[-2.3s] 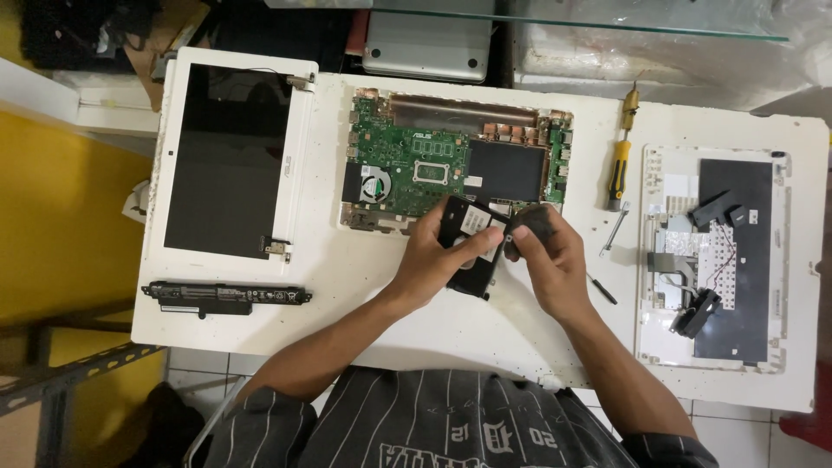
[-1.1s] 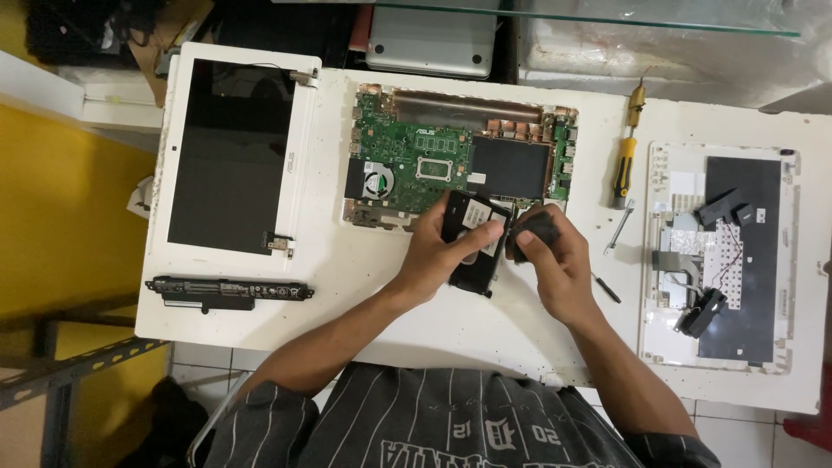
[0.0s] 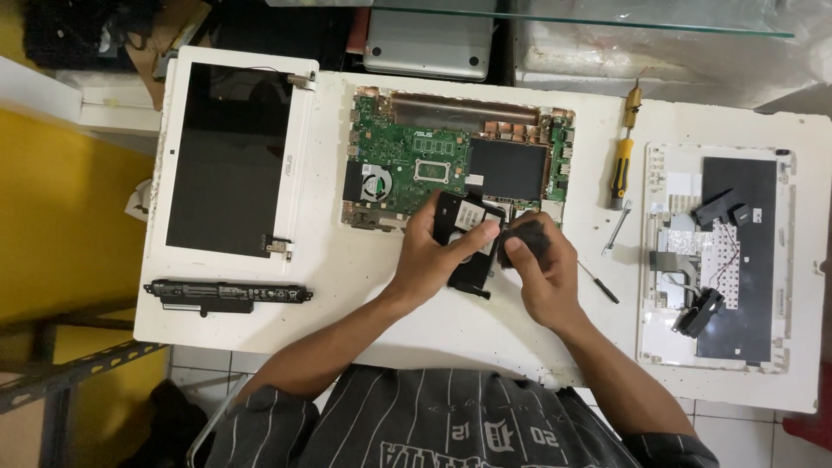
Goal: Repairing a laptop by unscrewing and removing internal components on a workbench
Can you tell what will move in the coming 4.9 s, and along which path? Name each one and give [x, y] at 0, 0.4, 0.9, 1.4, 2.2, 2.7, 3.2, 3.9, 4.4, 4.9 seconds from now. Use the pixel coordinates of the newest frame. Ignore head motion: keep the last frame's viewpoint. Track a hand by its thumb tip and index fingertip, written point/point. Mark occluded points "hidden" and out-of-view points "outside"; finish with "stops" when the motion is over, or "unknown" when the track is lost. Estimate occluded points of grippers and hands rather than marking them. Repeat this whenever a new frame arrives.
black foam pad: [525, 242] [532, 235] [527, 239] [526, 238] [520, 233] [508, 239] [516, 237] [508, 235] [522, 227] [533, 231]
right hand: [510, 237]/[502, 243] [518, 230]/[510, 236] [512, 237]/[506, 241] [514, 236]/[511, 234] [506, 235]/[505, 228] [510, 235]/[501, 224] [515, 230]/[515, 230] [497, 239]/[493, 221] [516, 228]/[504, 225] [528, 225]/[519, 224]

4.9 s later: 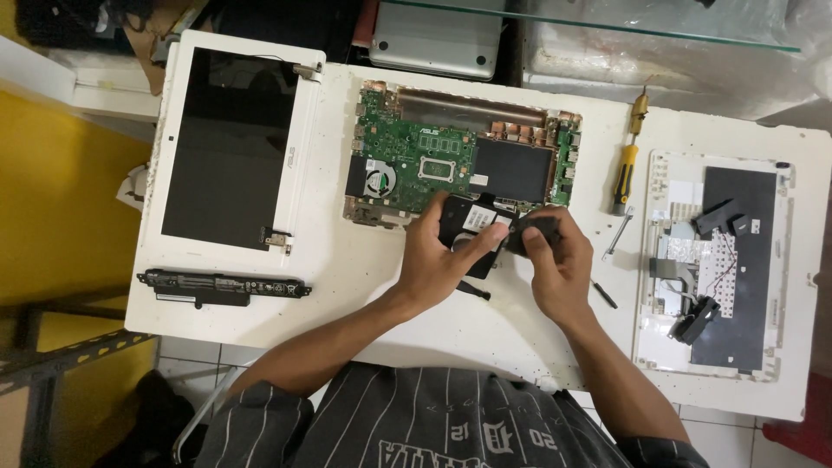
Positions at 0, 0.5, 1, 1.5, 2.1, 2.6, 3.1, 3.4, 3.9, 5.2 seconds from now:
black hard drive with white label: [476, 235] [475, 238] [476, 236] [460, 227] [452, 222] [442, 220] [452, 230] [450, 228] [456, 226] [448, 222]
black foam pad: [537, 233] [533, 240] [530, 242] [510, 249] [509, 245] [500, 250] stops
left hand: [502, 226]/[471, 213] [500, 232]/[474, 213] [493, 229]/[470, 212] [490, 216]/[463, 198] [477, 209]/[453, 197] [470, 207]/[445, 192] [481, 222]/[452, 199] [477, 220]/[453, 202] [480, 219]/[455, 198] [472, 205]/[448, 190]
right hand: [533, 227]/[524, 226] [524, 232]/[515, 233] [518, 232]/[509, 236] [496, 242]/[493, 244] [492, 243]/[483, 247] [486, 250]/[482, 252] [493, 255]/[489, 262] [492, 256]/[486, 262] [497, 253]/[488, 260] [489, 252]/[479, 260]

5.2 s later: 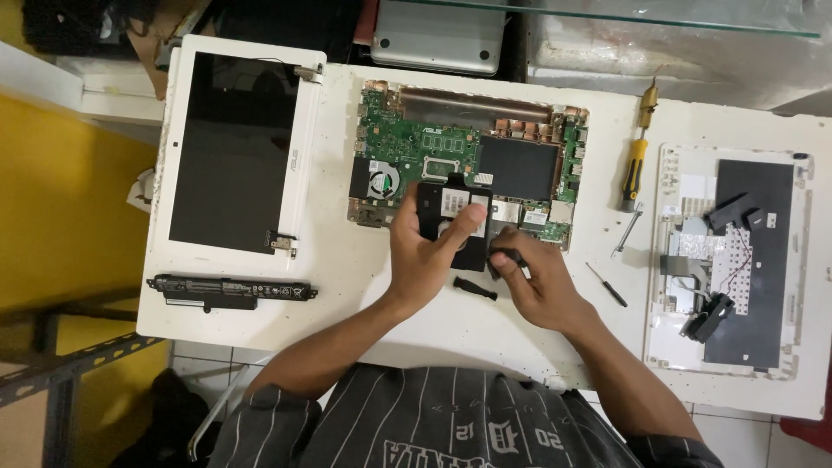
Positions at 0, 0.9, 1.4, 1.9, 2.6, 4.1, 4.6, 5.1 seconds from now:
black hard drive with white label: [454, 225] [461, 231] [458, 229] [473, 243] [466, 234] [484, 245] [486, 231] [483, 229]
black foam pad: [508, 259] [512, 256] [511, 257] [523, 251] [511, 253] [536, 244] [531, 246] [530, 252]
left hand: [478, 208]/[454, 192] [485, 221]/[455, 194] [479, 221]/[454, 194] [497, 229]/[473, 217] [487, 221]/[461, 208] [507, 239]/[483, 217] [513, 229]/[487, 214] [504, 217]/[475, 219]
right hand: [495, 255]/[486, 263] [502, 249]/[501, 257] [505, 250]/[503, 259] [517, 240]/[516, 251] [507, 244]/[504, 256] [544, 233]/[523, 243] [524, 239]/[515, 243] [519, 245]/[517, 242]

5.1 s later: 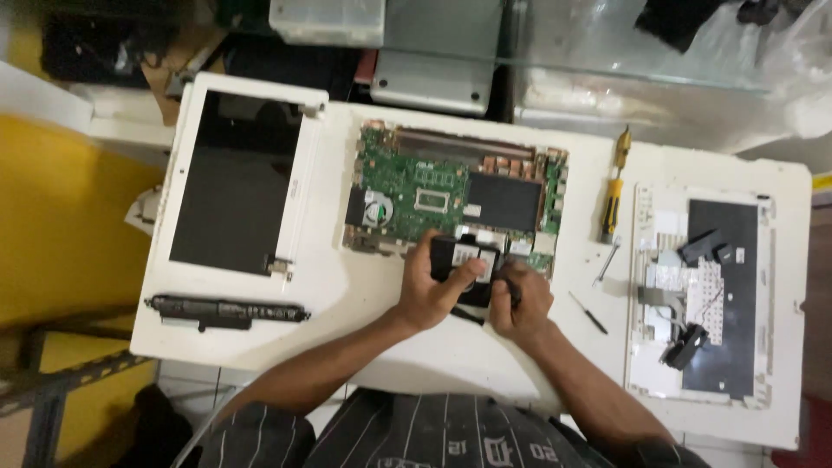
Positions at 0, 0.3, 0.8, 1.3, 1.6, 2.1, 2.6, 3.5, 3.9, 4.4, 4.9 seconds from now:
black hard drive with white label: [463, 270] [481, 282] [468, 269] [471, 282] [471, 288] [474, 287] [466, 283] [457, 272] [462, 274] [439, 246] [455, 277]
black foam pad: [508, 290] [527, 283] [512, 271] [522, 283] [519, 289] [524, 283] [515, 285] [503, 281] [508, 280] [501, 297] [472, 327]
left hand: [482, 260]/[456, 261] [509, 275]/[480, 265] [494, 263]/[472, 251] [498, 281]/[474, 263] [496, 284]/[473, 269] [502, 286]/[476, 269] [493, 274]/[468, 262] [488, 265]/[461, 253] [490, 264]/[465, 254] [458, 224]/[443, 230] [473, 264]/[459, 261]
right hand: [498, 284]/[497, 280] [528, 277]/[516, 278] [507, 262]/[498, 270] [516, 271]/[508, 274] [511, 277]/[506, 282] [520, 274]/[510, 282] [510, 275]/[500, 286] [494, 275]/[489, 283] [504, 271]/[495, 279] [484, 290]/[495, 299] [523, 280]/[523, 281]

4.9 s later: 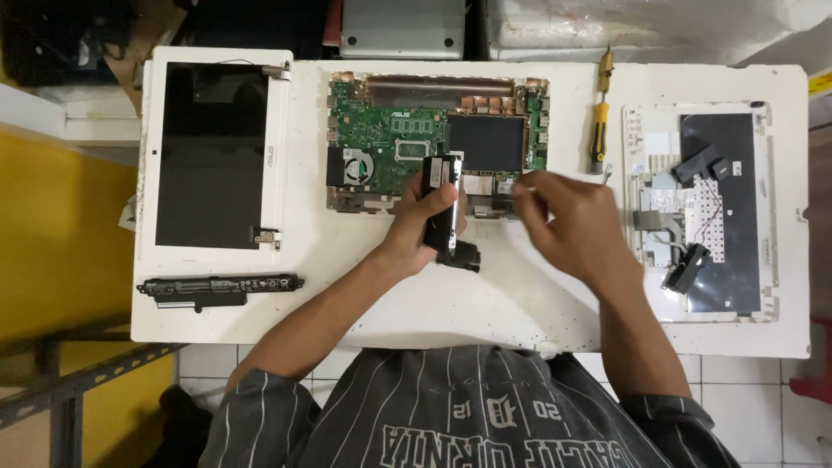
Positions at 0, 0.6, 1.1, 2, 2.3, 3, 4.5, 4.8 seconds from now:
black hard drive with white label: [442, 204] [472, 227] [441, 207] [489, 236] [483, 234] [443, 201] [398, 170] [397, 171]
black foam pad: [465, 255] [470, 252] [473, 250] [528, 249] stops
yellow and black screwdriver: [601, 112] [601, 112] [601, 112] [601, 112] [612, 103] [562, 190] [536, 228] [536, 227]
left hand: [459, 186]/[446, 188] [488, 222]/[479, 198] [456, 199]/[445, 163] [515, 243]/[495, 213] [511, 244]/[488, 207] [471, 196]/[446, 172] [428, 163]/[394, 143] [431, 166]/[397, 146]
right hand: [513, 196]/[515, 200] [587, 254]/[591, 244] [471, 257]/[472, 246] [599, 140]/[631, 134] [608, 112]/[628, 126] [569, 211]/[597, 202] [546, 239]/[542, 222] [546, 240]/[539, 221]

